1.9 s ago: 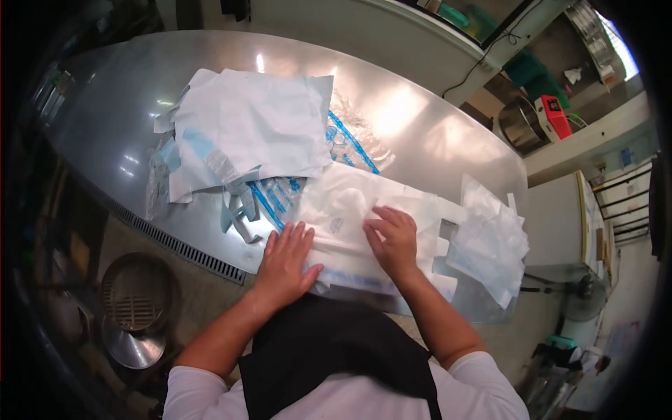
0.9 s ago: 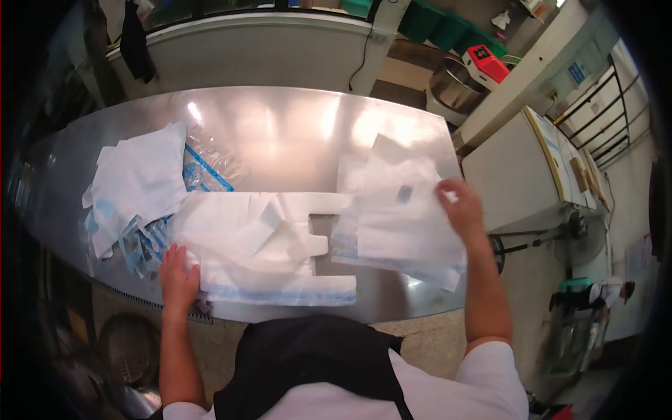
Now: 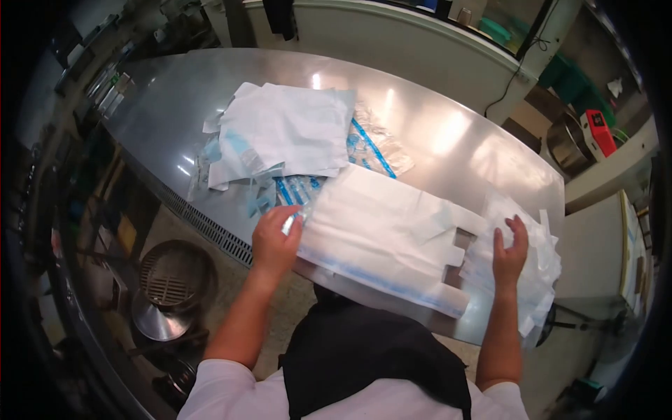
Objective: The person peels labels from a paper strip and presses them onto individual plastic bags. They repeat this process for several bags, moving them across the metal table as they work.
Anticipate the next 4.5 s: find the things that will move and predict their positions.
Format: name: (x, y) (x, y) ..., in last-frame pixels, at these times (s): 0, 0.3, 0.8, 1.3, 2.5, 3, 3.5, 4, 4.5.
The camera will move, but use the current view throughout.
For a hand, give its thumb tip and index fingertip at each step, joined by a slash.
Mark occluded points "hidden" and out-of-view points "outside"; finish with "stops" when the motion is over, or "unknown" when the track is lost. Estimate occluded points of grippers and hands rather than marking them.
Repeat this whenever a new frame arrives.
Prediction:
light blue paper label strip: (262, 198) (262, 198) (286, 192) (291, 200) (265, 190) (264, 196) stops
small printed label: hidden hidden hidden (257, 180) (321, 165) (324, 189) (326, 196) (321, 201) (321, 201)
left hand: (300, 218)/(298, 206) (243, 185)/(241, 180) (280, 213)/(273, 184) (286, 212)/(287, 206) (252, 193)/(258, 183) (249, 188)/(250, 166) (332, 237)/(341, 207) (331, 248)/(339, 211) (311, 250)/(310, 218)
right hand: (500, 230)/(507, 220) (415, 215)/(419, 206) (293, 204)/(296, 213) (292, 200)/(297, 202) (358, 182)/(359, 178) (349, 203)/(348, 198) (353, 220)/(350, 214) (365, 204)/(367, 187) (360, 223)/(363, 216)

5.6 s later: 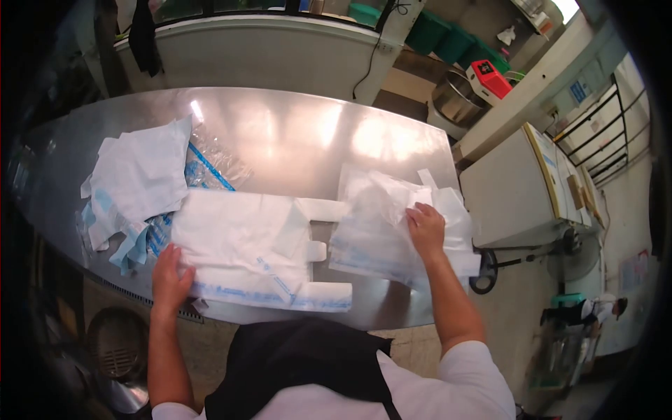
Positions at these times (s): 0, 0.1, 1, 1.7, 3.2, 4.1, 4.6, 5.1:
white plastic bag with blue print: (250, 248) (250, 248) (250, 248) (250, 248) (250, 248) (250, 248) (236, 248) (396, 207)
light blue paper label strip: (131, 248) (131, 248) (135, 238) (145, 242) stops
small printed label: hidden hidden hidden (128, 230) (175, 234) (176, 237) (189, 243) (395, 167)
left hand: (189, 269)/(177, 248) (189, 270)/(176, 249) (127, 233)/(120, 225) (134, 246)/(138, 235) (118, 242)/(115, 224) (179, 276)/(174, 241) (194, 297)/(177, 262) (199, 284)/(183, 259)
right hand: (408, 215)/(407, 209) (404, 215)/(403, 207) (197, 235)/(196, 230) (135, 239)/(137, 230) (193, 233)/(184, 230) (210, 224)/(210, 205) (216, 256)/(217, 251) (444, 187)/(445, 178)

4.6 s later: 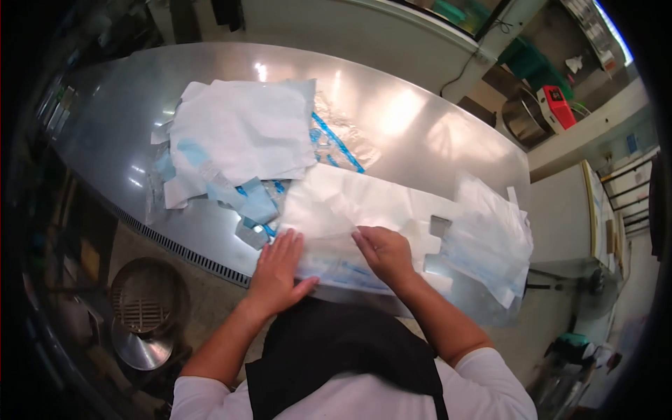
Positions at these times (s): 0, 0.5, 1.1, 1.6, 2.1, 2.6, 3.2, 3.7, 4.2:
white plastic bag with blue print: (355, 229) (520, 225) (482, 235) (489, 241) stops
light blue paper label strip: (250, 205) (250, 205) (250, 205) (250, 205) (255, 207) (252, 205) (256, 215) (261, 230) (266, 232)
small printed label: (329, 222) (538, 198) hidden hidden hidden hidden hidden hidden hidden
small printed label: hidden hidden hidden hidden hidden hidden (254, 216) (262, 215) (267, 222)
left hand: (313, 277)/(300, 237) (315, 263)/(299, 234) (315, 264)/(301, 232) (252, 230)/(246, 211) (245, 230)/(243, 214) (248, 216)/(244, 198) (259, 234)/(260, 223) (255, 223)/(260, 220) (260, 228)/(263, 221)
right hand: (355, 238)/(356, 234) (555, 218)/(554, 211) (493, 229)/(495, 221) (445, 197)/(454, 183) (387, 226)/(390, 215) (276, 233)/(275, 239) (267, 213)/(271, 206) (271, 217)/(270, 206) (271, 222)/(271, 212)

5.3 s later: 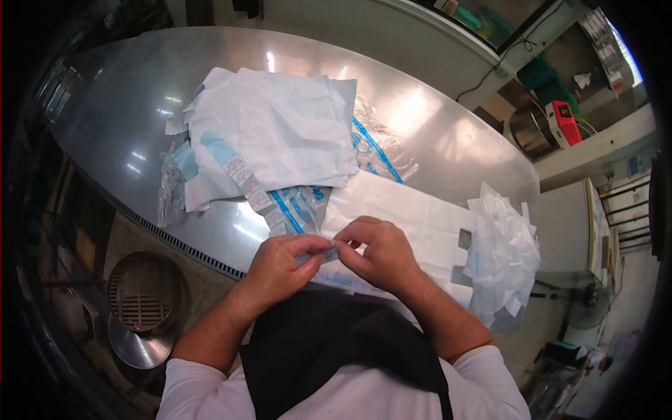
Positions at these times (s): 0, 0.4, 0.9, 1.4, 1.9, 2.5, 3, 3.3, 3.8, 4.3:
white plastic bag with blue print: (391, 235) (391, 235) (391, 235) (391, 235) (391, 235) (391, 235) (391, 235) (391, 235) (391, 235) (520, 263)
light blue paper label strip: (323, 253) (293, 217) (263, 205) (241, 225) stops
small printed label: (332, 250) (365, 211) (360, 223) (363, 233) (359, 230) (361, 228) (361, 228) (361, 228) (361, 228) hidden
left hand: (322, 256)/(327, 244) (273, 226)/(277, 214) (243, 210)/(246, 195) (301, 241)/(309, 211) (347, 274)/(356, 240) (355, 271)/(358, 237) (353, 261)/(366, 229) (346, 257)/(364, 225) (342, 281)/(341, 249) (358, 267)/(347, 239)
right hand: (341, 245)/(340, 239) (373, 208)/(371, 209) (367, 217)/(368, 213) (373, 240)/(370, 235) (381, 239)/(368, 228) (379, 234)/(365, 217) (382, 246)/(369, 227) (385, 250)/(369, 232) (402, 252)/(404, 241) (553, 238)/(554, 233)

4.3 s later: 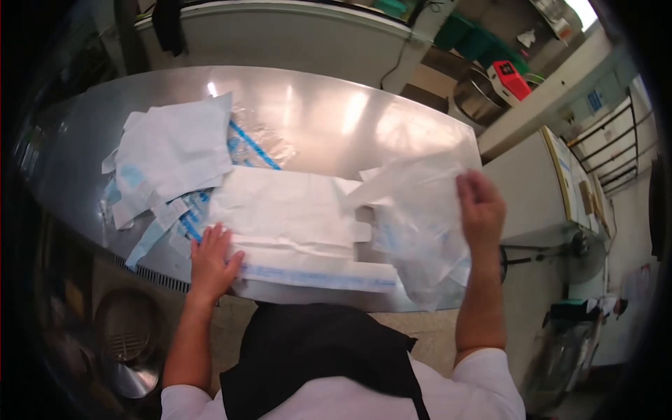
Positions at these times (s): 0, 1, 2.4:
light blue paper label strip: (158, 231) (165, 222) (195, 216)
left hand: (240, 255)/(227, 230) (160, 227)/(154, 219) (189, 226)/(191, 218)
right hand: (458, 179)/(461, 173) (404, 212)/(408, 198) (192, 216)/(190, 204)

